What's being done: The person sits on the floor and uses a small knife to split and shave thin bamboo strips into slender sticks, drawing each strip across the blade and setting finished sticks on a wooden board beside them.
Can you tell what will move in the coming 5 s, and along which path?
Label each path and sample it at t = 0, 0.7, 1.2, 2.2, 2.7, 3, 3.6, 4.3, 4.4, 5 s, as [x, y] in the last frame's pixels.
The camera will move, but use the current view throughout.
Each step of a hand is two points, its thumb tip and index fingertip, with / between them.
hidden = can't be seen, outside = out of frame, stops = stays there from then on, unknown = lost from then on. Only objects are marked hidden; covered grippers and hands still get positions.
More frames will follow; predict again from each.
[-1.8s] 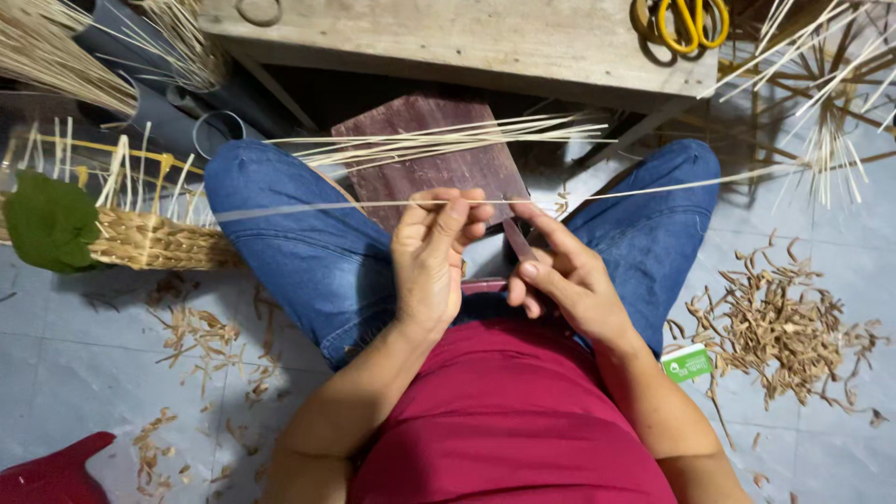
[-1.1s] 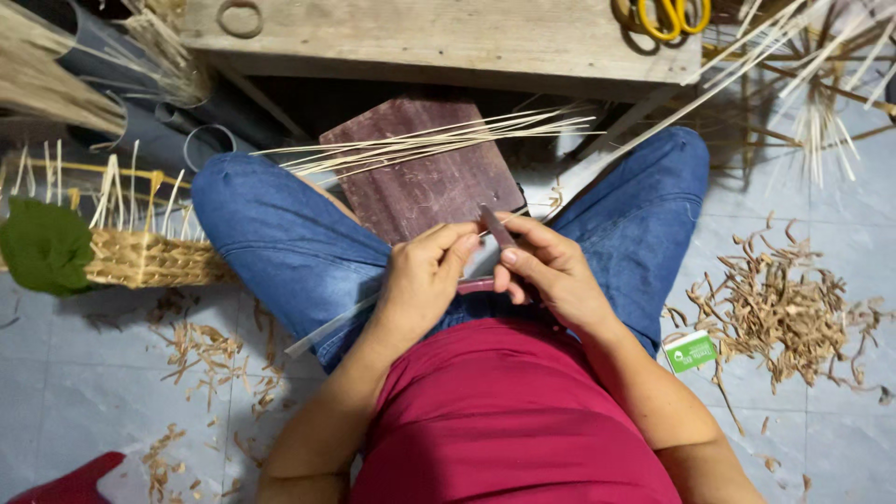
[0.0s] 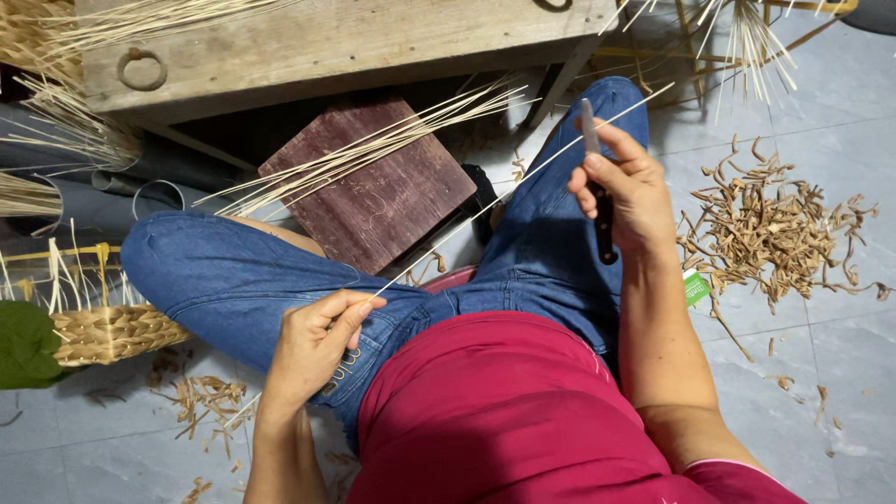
small black-handled knife: [598, 182] [554, 231] [521, 224] [607, 193] [510, 226] [562, 194] [657, 159] [513, 231] [533, 219] [659, 162]
thin bamboo strip: [448, 238] [432, 224] [488, 201] [411, 212] [475, 201] [477, 211] [395, 235] [481, 201] [483, 200] [429, 238]
left hand: [365, 305]/[377, 300] [399, 270]/[411, 267] [415, 274]/[426, 275] [378, 269]/[391, 266] [421, 265]/[433, 264] [402, 282]/[415, 283] [351, 295]/[365, 293] [417, 269]/[429, 264] [409, 273]/[421, 270] [355, 292]/[369, 290]
right hand: [591, 157]/[585, 123] [532, 218]/[519, 172] [510, 211]/[491, 187] [598, 164]/[589, 127] [498, 211]/[479, 190] [550, 170]/[536, 147] [654, 126]/[654, 97] [499, 218]/[478, 195] [517, 203]/[497, 178] [660, 130]/[659, 98]

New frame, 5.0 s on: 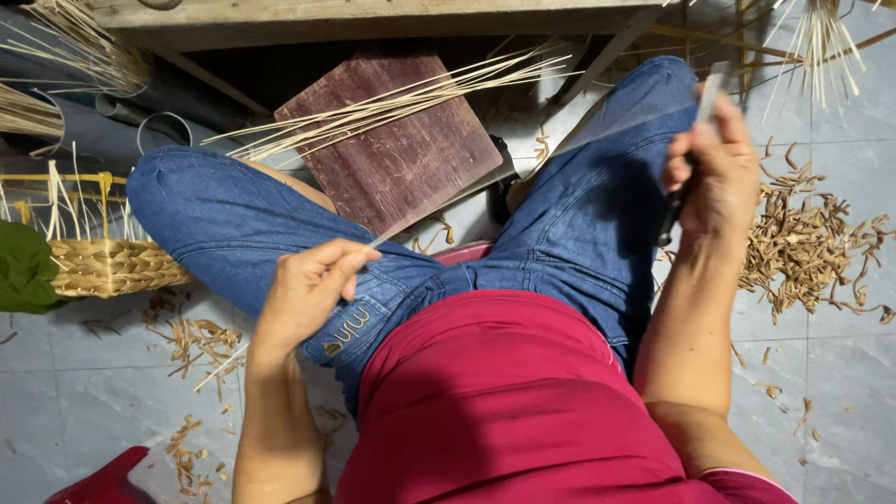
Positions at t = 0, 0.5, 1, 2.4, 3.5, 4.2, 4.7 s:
small black-handled knife: [690, 157] [496, 234] [558, 192] [533, 199] [607, 147] [593, 164] [586, 177]
thin bamboo strip: [441, 207] [473, 193] [505, 173] [503, 169] [365, 89] hidden hidden
left hand: [360, 253]/[374, 253] [444, 221]/[460, 216] [421, 237]/[436, 235] [417, 233]/[433, 230] [319, 106]/[329, 95] [387, 81]/[386, 83] outside
right hand: [698, 123]/[703, 88] [487, 236]/[461, 195] [548, 172]/[532, 143] [525, 185]/[508, 156] [605, 115]/[601, 89] [586, 137]/[578, 117] [579, 151]/[569, 136]

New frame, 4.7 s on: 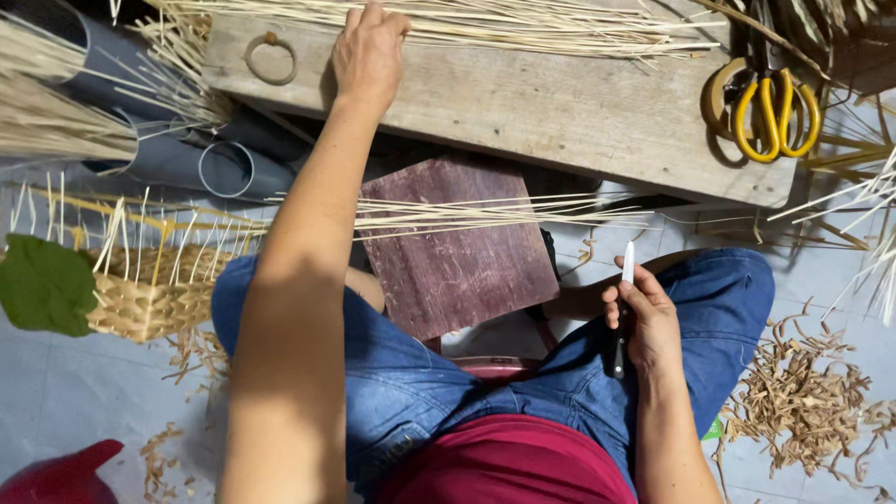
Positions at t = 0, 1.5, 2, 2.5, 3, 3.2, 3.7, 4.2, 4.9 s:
small black-handled knife: [624, 308] [601, 306] [562, 287] [550, 272] [472, 336] [508, 335] [639, 308] [593, 363] [610, 320]
thin bamboo strip: hidden hidden hidden [337, 121] [449, 314] [438, 336] [432, 348] [437, 332] [471, 336]
left hand: [409, 20]/[414, 15] outside [374, 70]/[375, 63] [326, 126]/[323, 125] [430, 334]/[431, 321] [433, 349]/[436, 339] [387, 364]/[393, 355] [416, 352]/[421, 341] [411, 364]/[414, 357]
right hand: [624, 282]/[617, 261] [595, 274]/[590, 253] [558, 249]/[554, 228] [548, 240]/[543, 220] [468, 339]/[451, 292] [501, 315]/[489, 282] [646, 287]/[642, 254] [587, 343]/[577, 291] [610, 299]/[603, 265]

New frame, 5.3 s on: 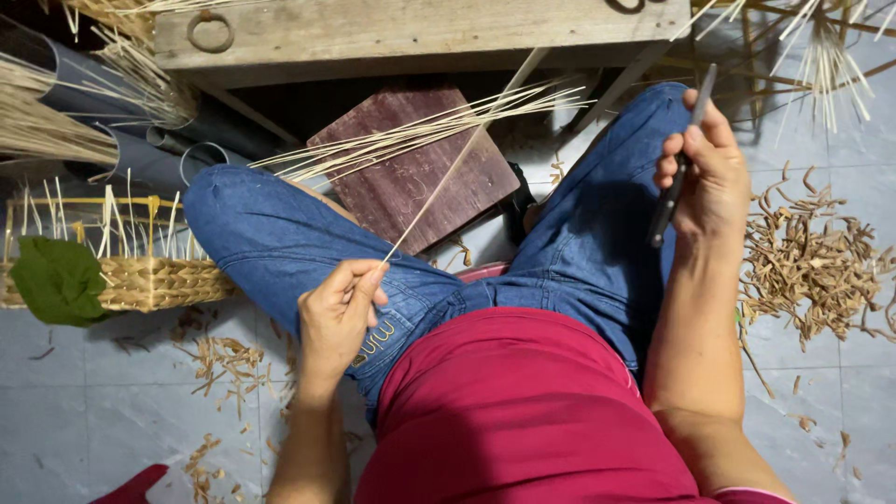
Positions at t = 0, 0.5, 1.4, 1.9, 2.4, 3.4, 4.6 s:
small black-handled knife: [683, 157] [499, 250] [537, 213] [620, 167] [494, 240] [612, 214] [616, 194]
thin bamboo strip: [413, 224] [473, 231] [475, 221] [432, 243] [441, 236] [432, 228] [426, 224]
left hand: [379, 273]/[384, 265] [437, 257]/[446, 255] [420, 271]/[430, 271] [368, 283]/[380, 285] [403, 272]/[413, 273] [388, 272]/[399, 274] [380, 272]/[390, 272]
right hand: [687, 124]/[683, 93] [488, 242]/[459, 213] [530, 196]/[510, 176] [621, 144]/[610, 125] [486, 231]/[461, 203] [605, 176]/[592, 148] [616, 164]/[606, 131]

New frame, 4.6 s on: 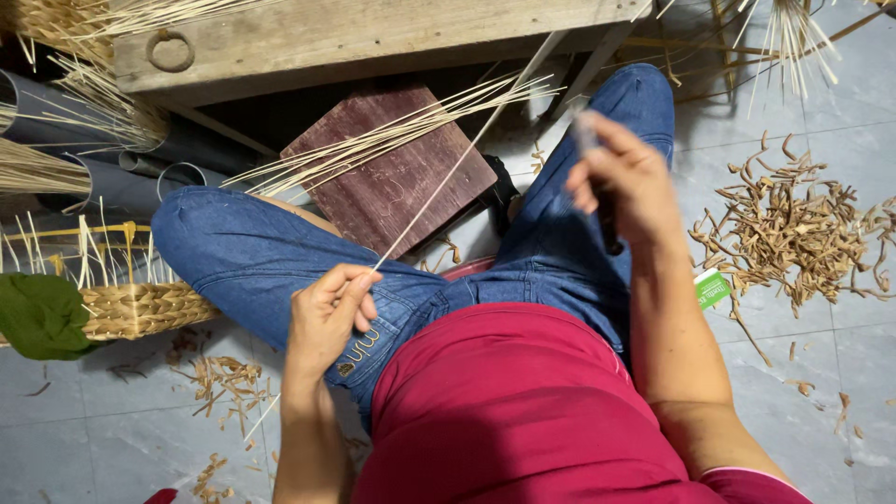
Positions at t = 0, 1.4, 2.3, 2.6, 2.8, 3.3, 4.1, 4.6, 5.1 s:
small black-handled knife: [596, 179] [489, 236] [642, 156] [516, 217] [496, 226] [605, 159] [548, 196] [641, 157] [577, 201]
thin bamboo strip: [410, 227] [465, 215] [421, 233] [442, 226] [459, 221] [417, 257] [433, 248] [334, 236] [377, 224]
left hand: [368, 279]/[378, 278] [414, 266]/[422, 267] [373, 275]/[383, 275] [403, 268]/[412, 268] [419, 268]/[427, 268] [387, 280]/[396, 281] [407, 272]/[415, 273] [328, 246]/[342, 245] unknown
right hand: [593, 150]/[581, 117] [478, 226]/[454, 211] [645, 125]/[636, 106] [521, 212]/[500, 185] [483, 219]/[462, 207] [603, 143]/[590, 127] [541, 176]/[524, 167] [645, 127]/[635, 106] [572, 177]/[550, 164]

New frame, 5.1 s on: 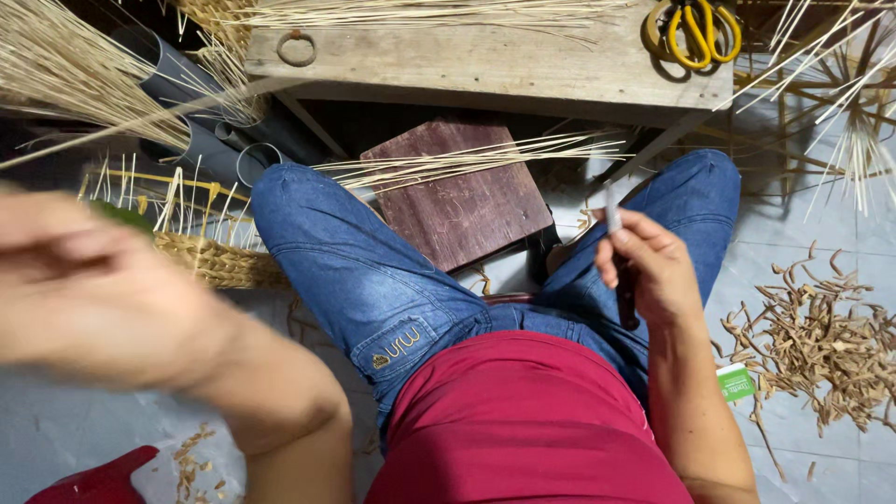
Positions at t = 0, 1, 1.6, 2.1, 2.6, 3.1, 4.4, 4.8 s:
small black-handled knife: [619, 258] [533, 262] [587, 244] [685, 229] [556, 261] [629, 236] [670, 237] [611, 269]
thin bamboo strip: [430, 231] [516, 228] [506, 241] [476, 263] [510, 240] [492, 255] [490, 264] [482, 259]
right hand: [619, 234]/[600, 217] [529, 253]/[512, 230] [587, 221]/[580, 195] [694, 203]/[703, 174] [558, 250]/[545, 217] [633, 215]/[628, 190] [676, 210]/[669, 188] [609, 253]/[591, 219]

